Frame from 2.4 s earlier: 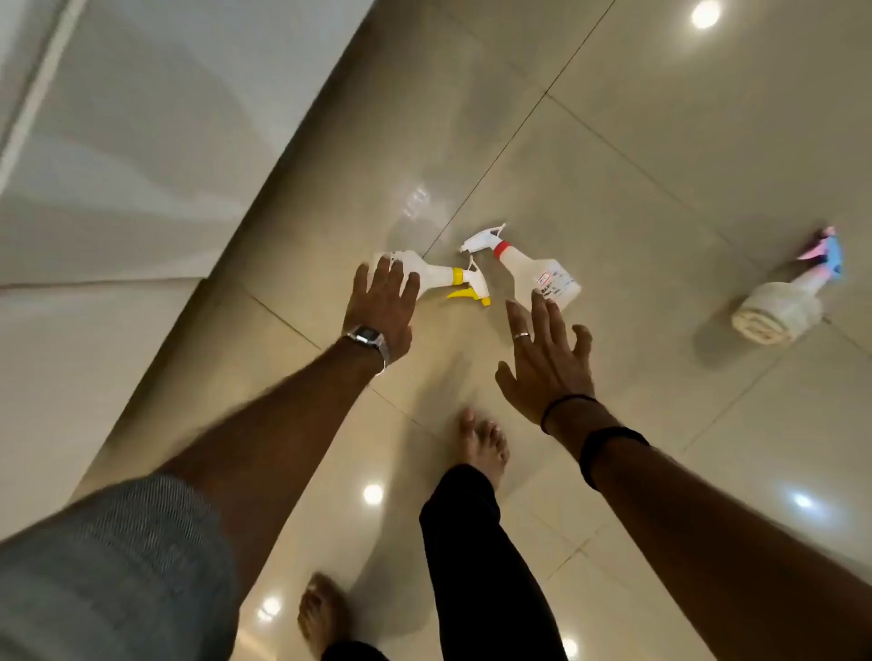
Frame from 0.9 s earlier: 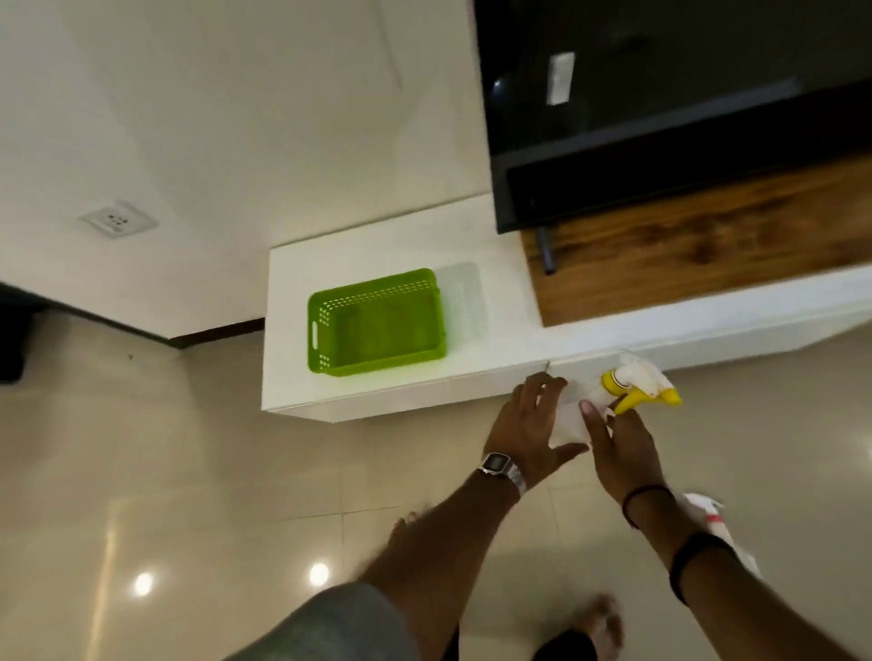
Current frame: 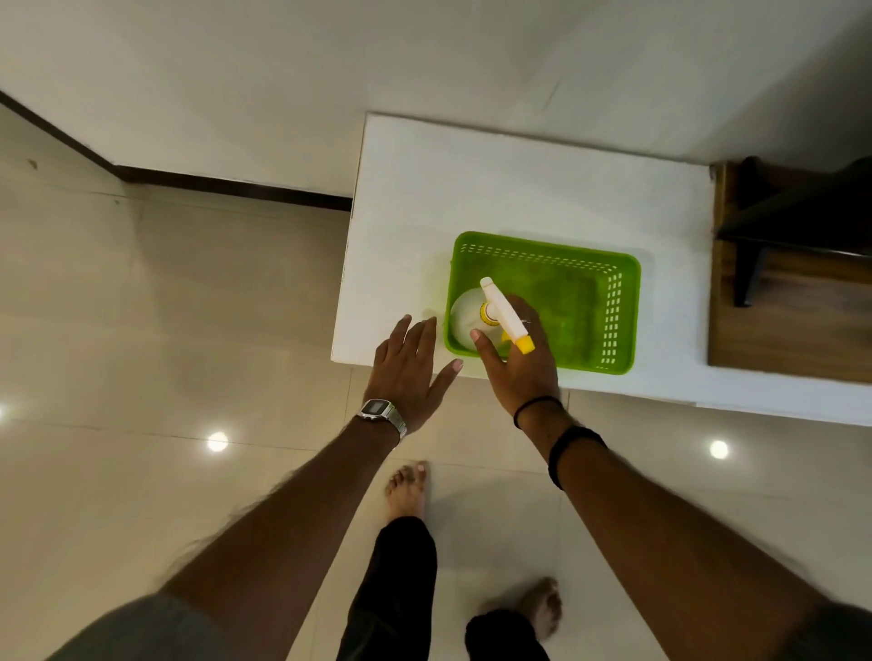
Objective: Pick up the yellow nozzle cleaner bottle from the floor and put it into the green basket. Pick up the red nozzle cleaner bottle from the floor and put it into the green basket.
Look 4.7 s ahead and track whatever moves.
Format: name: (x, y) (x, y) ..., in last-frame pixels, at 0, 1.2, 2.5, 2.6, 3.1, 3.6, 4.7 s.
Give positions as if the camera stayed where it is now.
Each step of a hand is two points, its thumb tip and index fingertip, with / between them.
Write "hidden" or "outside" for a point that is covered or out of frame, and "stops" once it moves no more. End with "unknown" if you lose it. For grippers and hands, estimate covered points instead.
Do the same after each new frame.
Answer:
red nozzle spray bottle: (696, 556) (696, 556) (749, 549) (767, 539) (774, 409) (555, 280) (510, 271)
left hand: (456, 361)/(430, 324) (750, 583)/(732, 550) (791, 575)/(764, 536) (810, 561)/(788, 524) (769, 439)/(785, 382) (576, 405)/(568, 354) (513, 403)/(503, 416)
right hand: (478, 332)/(503, 298) (780, 643)/(803, 630) (765, 576)/(775, 566) (792, 573)/(798, 561) (807, 413)/(806, 390) (560, 280)/(572, 268) (542, 339)/(562, 303)

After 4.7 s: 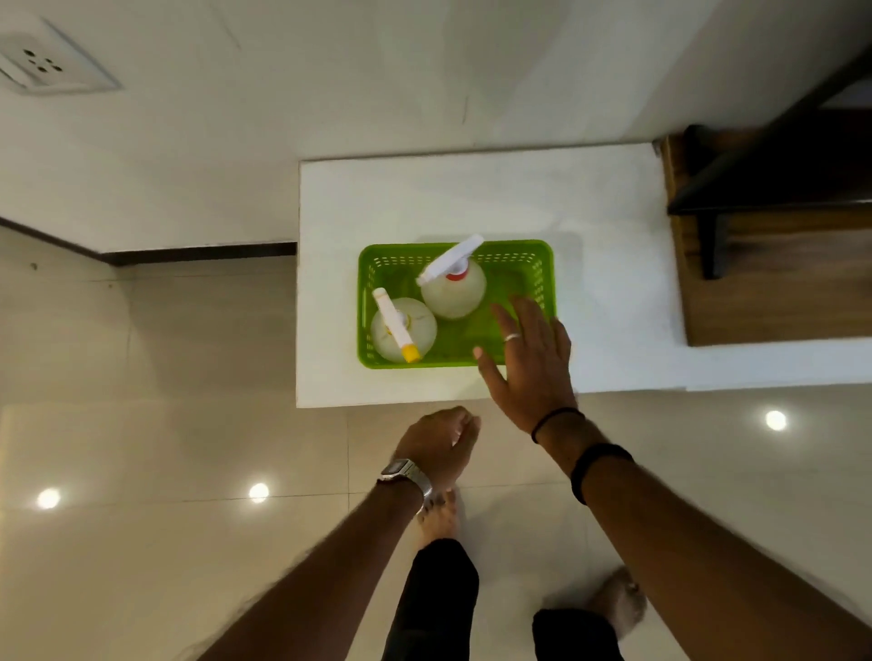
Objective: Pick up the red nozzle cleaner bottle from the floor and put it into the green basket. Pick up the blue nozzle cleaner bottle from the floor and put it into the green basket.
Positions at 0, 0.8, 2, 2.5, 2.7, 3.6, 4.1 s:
blue and pink nozzle spray bottle: outside outside outside outside outside outside (638, 393)
left hand: (475, 423)/(471, 438) (839, 607)/(828, 546) outside outside outside outside (586, 430)/(547, 379)
right hand: (489, 354)/(505, 313) outside outside outside outside outside (648, 386)/(654, 384)

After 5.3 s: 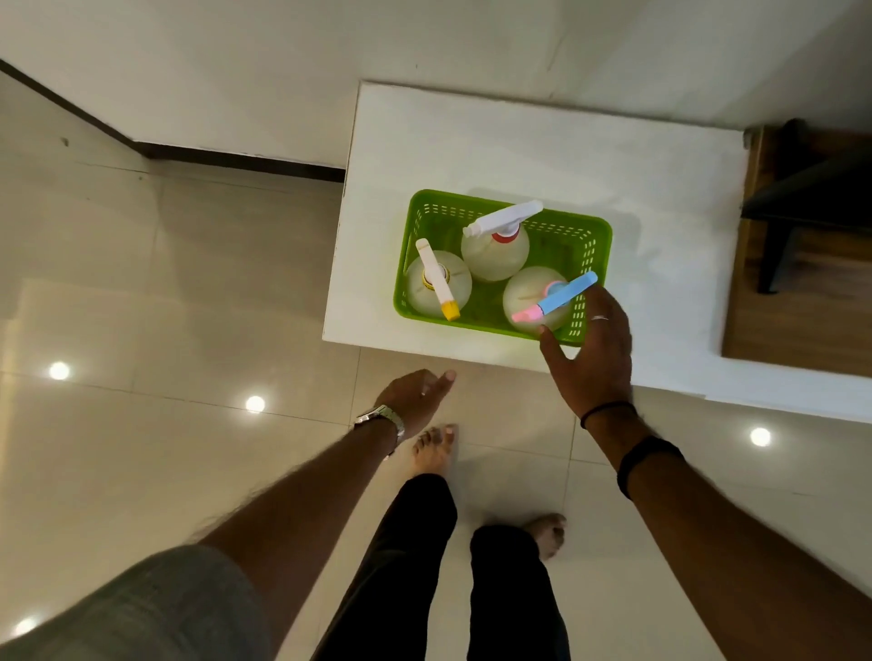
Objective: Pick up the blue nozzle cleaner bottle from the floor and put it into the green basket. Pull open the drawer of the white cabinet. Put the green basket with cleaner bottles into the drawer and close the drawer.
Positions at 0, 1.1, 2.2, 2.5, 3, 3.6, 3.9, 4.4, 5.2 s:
yellow nozzle spray bottle: (437, 282) (437, 282) (437, 282) (437, 282) (437, 282) (437, 282) (437, 282) (437, 282) (430, 312)
red nozzle spray bottle: (496, 245) (496, 245) (496, 245) (496, 245) (496, 245) (496, 245) (496, 245) (496, 245) (484, 270)
blue and pink nozzle spray bottle: (540, 298) (540, 298) (540, 298) (540, 298) (540, 298) (540, 298) (540, 298) (540, 298) (534, 320)
green plastic basket: (503, 268) (503, 268) (503, 268) (503, 268) (503, 268) (503, 268) (503, 268) (503, 268) (493, 295)
white cabinet drawer: hidden (515, 386) (505, 434) (501, 442) (498, 461) (496, 482) stops
left hand: (448, 368)/(433, 402) (449, 428)/(433, 369) (427, 515)/(419, 449) (420, 535)/(417, 475) (420, 582)/(412, 516) (409, 612)/(405, 553) (415, 543)/(405, 502) (394, 292)/(373, 259) (394, 313)/(394, 321)
right hand: (545, 332)/(586, 287) (518, 441)/(540, 385) (511, 518)/(538, 463) (506, 549)/(533, 493) (505, 596)/(526, 534) (508, 630)/(518, 572) (520, 559)/(535, 519) (584, 341)/(620, 298) (587, 333)/(585, 316)

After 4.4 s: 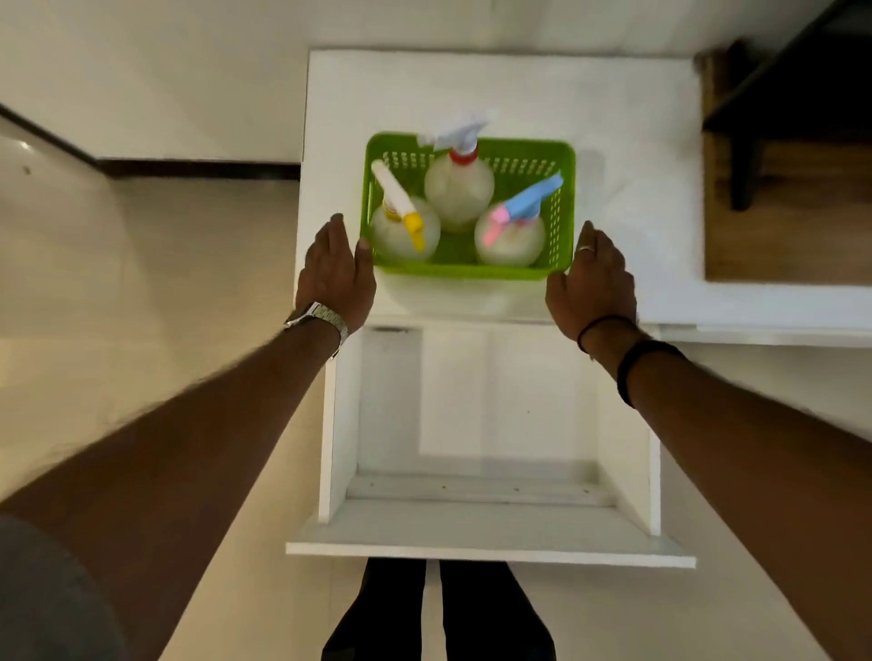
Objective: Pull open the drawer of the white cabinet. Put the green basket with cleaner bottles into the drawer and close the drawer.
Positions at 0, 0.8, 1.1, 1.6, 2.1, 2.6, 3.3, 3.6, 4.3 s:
yellow nozzle spray bottle: (403, 225) (399, 264) (397, 335) (392, 451) (394, 459) (380, 466) (372, 471) (372, 471) (370, 418)
red nozzle spray bottle: (459, 181) (451, 217) (447, 281) (443, 401) (434, 422) (414, 435) (409, 440) (409, 440) (410, 396)
blue and pink nozzle spray bottle: (512, 230) (507, 260) (505, 327) (492, 448) (473, 463) (449, 470) (442, 475) (442, 475) (443, 430)
green plastic basket: (469, 207) (462, 241) (458, 306) (454, 424) (444, 440) (421, 451) (413, 455) (413, 455) (415, 413)
white cabinet drawer: (488, 439) (488, 439) (488, 439) (488, 439) (488, 439) (488, 439) (486, 440) (486, 439) (488, 413)
left hand: (359, 244)/(335, 216) (362, 268)/(363, 280) (360, 347)/(365, 329) (359, 456)/(356, 429) (367, 454)/(377, 462) (364, 434)/(366, 460) (412, 575)/(425, 531) (395, 548)/(418, 534) (382, 498)/(403, 431)
right hand: (562, 276)/(592, 228) (563, 267)/(560, 254) (558, 337)/(557, 313) (542, 464)/(541, 430) (511, 476)/(512, 458) (490, 481)/(484, 466) (471, 568)/(477, 530) (485, 561)/(477, 533) (495, 515)/(478, 436)

